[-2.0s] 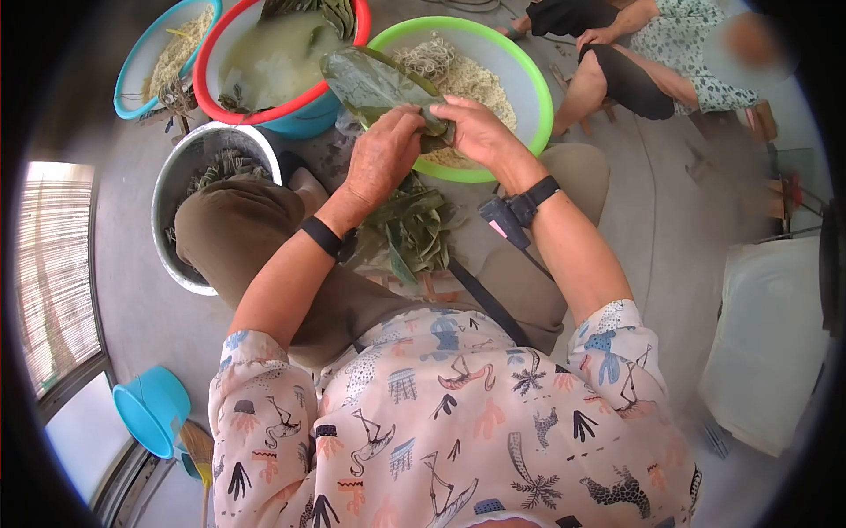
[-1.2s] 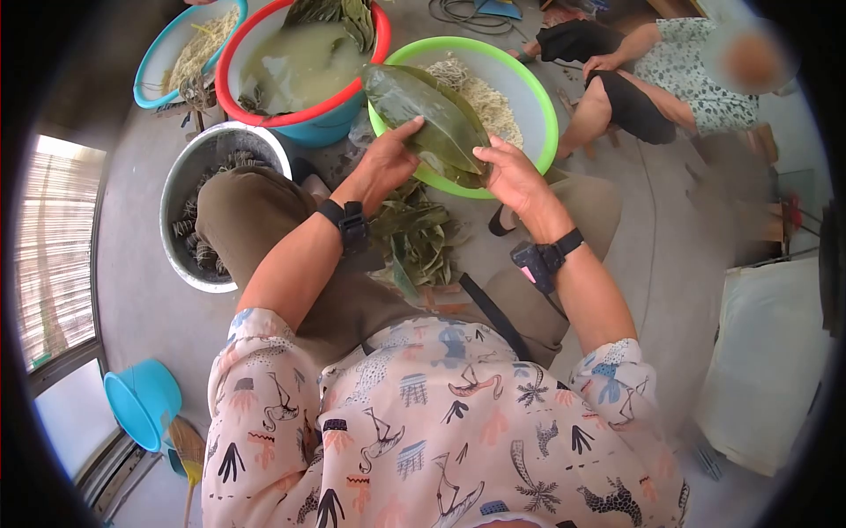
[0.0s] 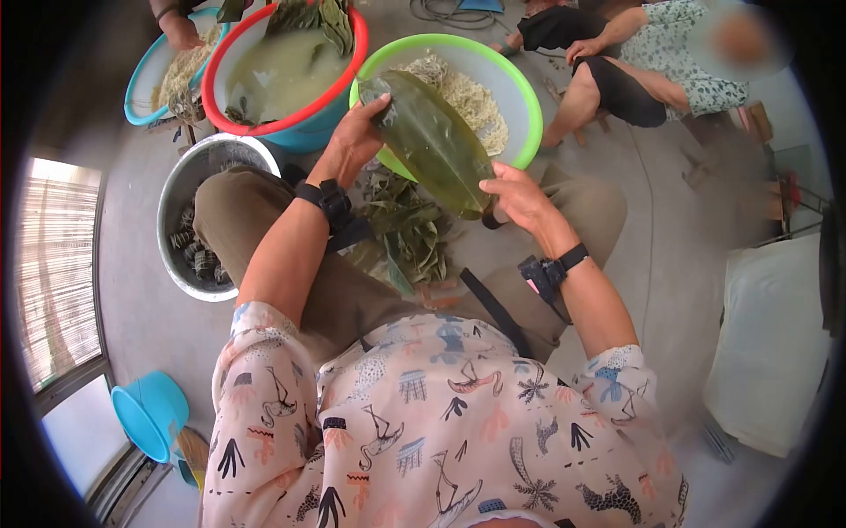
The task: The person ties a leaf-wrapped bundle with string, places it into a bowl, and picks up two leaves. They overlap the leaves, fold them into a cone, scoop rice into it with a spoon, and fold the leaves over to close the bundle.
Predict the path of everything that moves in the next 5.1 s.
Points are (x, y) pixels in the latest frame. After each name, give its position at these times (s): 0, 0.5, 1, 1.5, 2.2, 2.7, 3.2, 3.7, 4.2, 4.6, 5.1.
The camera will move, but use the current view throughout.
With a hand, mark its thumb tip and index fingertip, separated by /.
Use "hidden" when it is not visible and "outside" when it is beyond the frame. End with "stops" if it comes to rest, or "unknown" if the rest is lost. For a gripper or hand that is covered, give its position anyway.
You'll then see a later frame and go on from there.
green bamboo leaves: (431, 141) (458, 138) (459, 137) (467, 150) (467, 155) (467, 155) (467, 158) (471, 152) (475, 150) (470, 145) (468, 144)
left hand: (388, 94)/(392, 91) (449, 98)/(452, 90) (453, 91)/(458, 78) (450, 105)/(474, 100) (436, 94)/(454, 88) (461, 98)/(459, 100) (467, 98)/(463, 98) (466, 101)/(460, 96) (476, 112)/(472, 102) (465, 103)/(458, 92) (473, 95)/(463, 91)
right hand: (482, 180)/(470, 165) (482, 106)/(470, 97) (474, 105)/(464, 98) (486, 102)/(474, 98) (489, 105)/(483, 100) (488, 98)/(482, 98) (484, 99)/(480, 99) (487, 97)/(488, 96) (492, 99)/(504, 98) (480, 100)/(487, 91) (484, 104)/(472, 88)

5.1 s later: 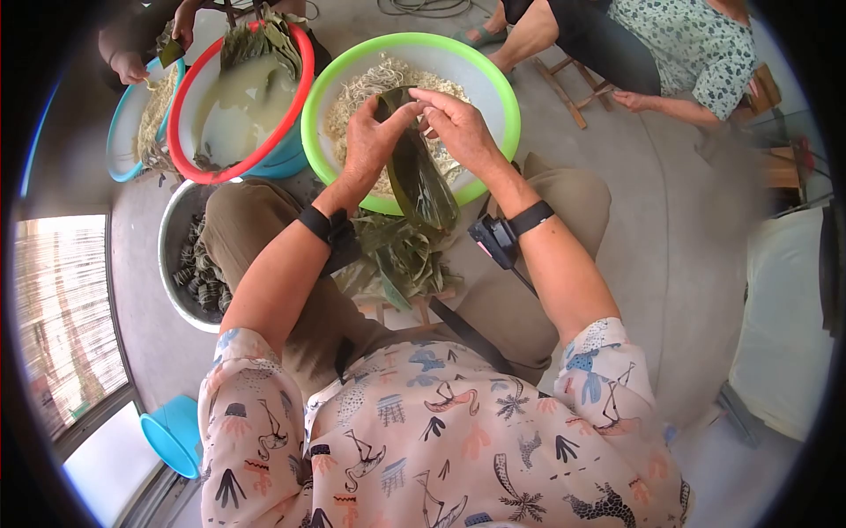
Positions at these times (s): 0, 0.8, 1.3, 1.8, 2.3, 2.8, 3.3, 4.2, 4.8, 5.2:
green bamboo leaves: (418, 164) (397, 146) (425, 163) (427, 159) (423, 158) (393, 153) (337, 167) (312, 177) (309, 180) (324, 173)
white plastic spoon: hidden hidden hidden hidden hidden hidden (449, 164) (420, 168) (417, 150) (413, 145)
left hand: (412, 107)/(405, 103) (374, 95)/(374, 92) (404, 97)/(406, 98) (399, 96)/(400, 90) (389, 99)/(416, 103) (360, 94)/(392, 95) (303, 107)/(327, 112) (282, 121)/(298, 119) (276, 125)/(299, 126) (289, 120)/(314, 122)
right hand: (428, 114)/(413, 98) (413, 123)/(416, 113) (411, 119)/(413, 106) (436, 111)/(430, 102) (426, 110)/(423, 95) (400, 140)/(411, 98) (463, 140)/(458, 135) (437, 159)/(437, 164) (423, 146)/(422, 149) (429, 142)/(426, 143)

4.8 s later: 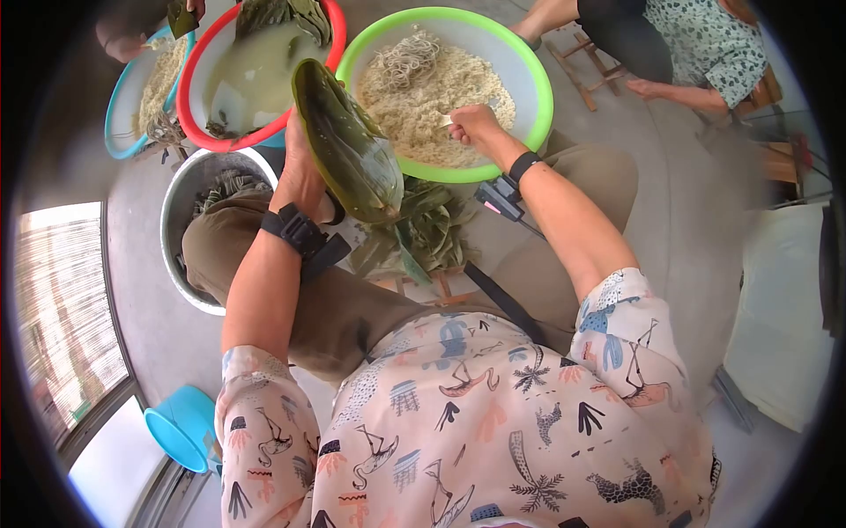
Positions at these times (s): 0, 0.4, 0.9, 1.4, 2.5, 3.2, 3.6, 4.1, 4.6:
green bamboo leaves: (346, 143) (361, 136) (401, 125) (416, 143) (383, 134) (382, 137) (414, 138) stops
white plastic spoon: (446, 121) (444, 115) (443, 80) (411, 75) hidden (446, 112) (437, 78) (422, 72) (419, 67)
left hand: (313, 84)/(338, 87) (326, 82)/(352, 84) (347, 82)/(387, 73) (363, 80)/(411, 77) (316, 86)/(353, 80) (327, 88)/(358, 82) (359, 88)/(403, 85) (370, 76)/(411, 74) (353, 77)/(405, 70)
right hand: (452, 118)/(451, 121) (461, 113)/(457, 114) (473, 81)/(460, 78) (434, 84)/(425, 76) (461, 130)/(464, 140) (466, 107)/(460, 112) (466, 79)/(453, 74) (454, 74)/(440, 69) (447, 69)/(435, 66)

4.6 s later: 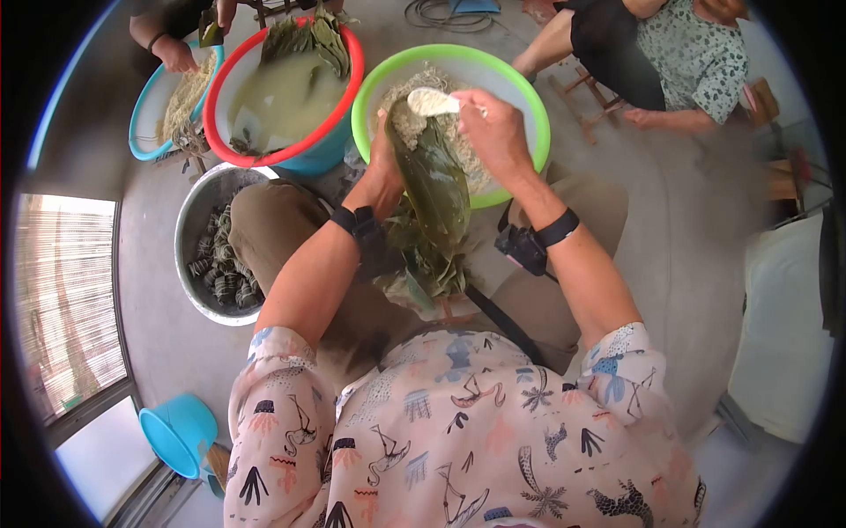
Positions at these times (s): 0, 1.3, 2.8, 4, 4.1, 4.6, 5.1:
green bamboo leaves: (431, 172) (400, 165) (415, 170) (419, 164) (422, 164) (416, 164) (425, 167)
white plastic spoon: (440, 103) (458, 123) (464, 106) (421, 101) (423, 91) (446, 94) (437, 101)
left hand: (377, 108)/(425, 104) (344, 113)/(384, 109) (361, 106)/(410, 104) (363, 108)/(407, 100) (370, 102)/(415, 95) (372, 99)/(412, 98) (381, 101)/(425, 99)
right hand: (465, 106)/(454, 103) (479, 123)/(468, 121) (489, 110)/(474, 108) (443, 100)/(431, 91) (445, 97)/(436, 84) (471, 99)/(462, 89) (467, 104)/(452, 100)

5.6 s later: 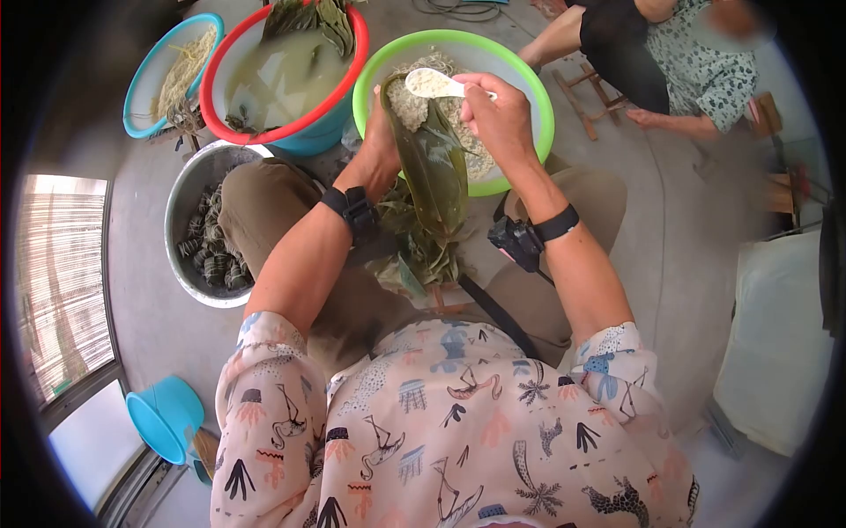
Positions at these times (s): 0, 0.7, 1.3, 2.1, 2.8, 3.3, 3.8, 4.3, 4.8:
green bamboo leaves: (427, 153) (427, 152) (407, 152) (430, 140) (472, 60) (466, 48) (456, 55) (451, 55) (460, 48)
white plastic spoon: (440, 86) (430, 95) (485, 122) hidden hidden hidden hidden hidden hidden
left hand: (396, 80)/(428, 83) (379, 82)/(425, 85) (360, 81)/(407, 86) (376, 68)/(424, 75) (430, 51)/(463, 51) (456, 52)/(469, 50) (445, 59)/(456, 60) (436, 53)/(460, 56) (454, 58)/(467, 64)
right hand: (473, 92)/(456, 87) (457, 98)/(444, 94) (496, 114)/(495, 118) (458, 113)/(435, 97) (477, 73)/(480, 65) (478, 59)/(508, 44) (469, 64)/(471, 52) (462, 71)/(472, 55) (472, 69)/(481, 55)

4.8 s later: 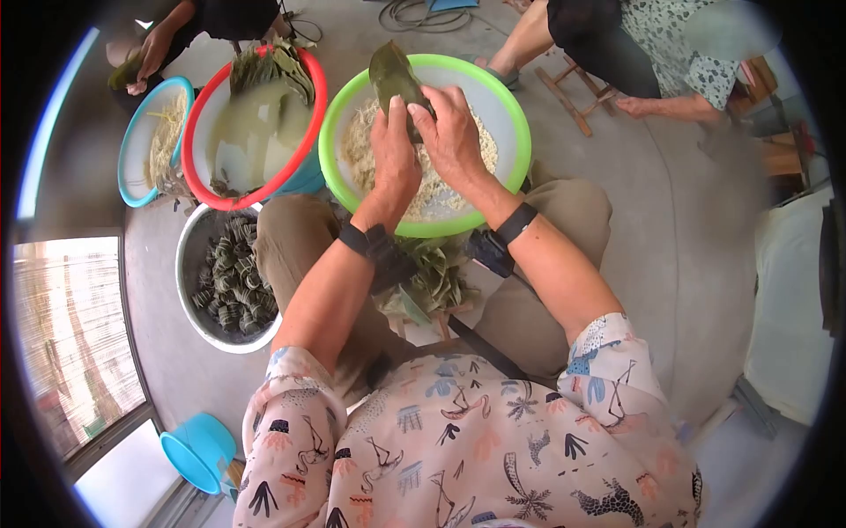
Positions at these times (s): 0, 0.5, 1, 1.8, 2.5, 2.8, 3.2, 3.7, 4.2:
green bamboo leaves: (399, 90) (410, 98) (399, 101) (421, 89) (432, 97) (435, 94) (436, 92) (443, 93) (444, 103)
left hand: (394, 103)/(412, 104) (404, 105)/(420, 106) (386, 106)/(408, 104) (415, 108)/(400, 98) (417, 111)/(410, 107) (423, 108)/(408, 97) (427, 107)/(403, 102) stops
right hand: (416, 110)/(424, 91) (424, 112)/(424, 100) (420, 123)/(417, 108) (432, 106)/(419, 101) (434, 106)/(424, 99) (437, 104)/(426, 96) (436, 107)/(427, 96) (439, 101)/(432, 97) (443, 103)/(434, 101)

